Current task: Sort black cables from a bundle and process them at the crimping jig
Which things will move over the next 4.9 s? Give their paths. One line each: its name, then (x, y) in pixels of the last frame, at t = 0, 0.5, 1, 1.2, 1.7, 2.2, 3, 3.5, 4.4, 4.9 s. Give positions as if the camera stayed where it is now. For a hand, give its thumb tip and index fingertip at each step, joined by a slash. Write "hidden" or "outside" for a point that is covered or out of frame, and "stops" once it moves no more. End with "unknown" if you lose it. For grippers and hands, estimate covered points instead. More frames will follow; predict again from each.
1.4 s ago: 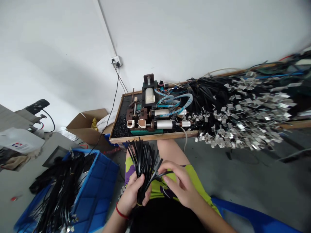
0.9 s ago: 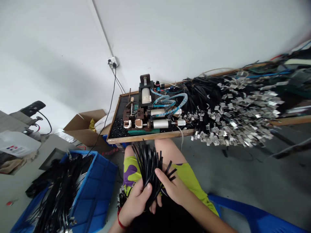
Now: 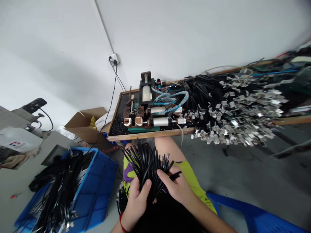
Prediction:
left hand: (150, 178)/(150, 176) (146, 175)/(149, 179) (147, 177)/(148, 176) (153, 181)/(150, 176) (153, 177)/(153, 179) (155, 180)/(152, 182) (158, 186)/(155, 174) (151, 175)/(152, 173) (153, 178)/(152, 171) (152, 178)/(151, 171)
right hand: (157, 168)/(167, 180) (159, 170)/(159, 172) (155, 167)/(156, 167) (153, 167)/(155, 168) (157, 166)/(160, 167) (154, 164)/(156, 162) (156, 153)/(162, 156) (164, 150)/(162, 156) (166, 163)/(165, 167) (169, 154)/(168, 158)

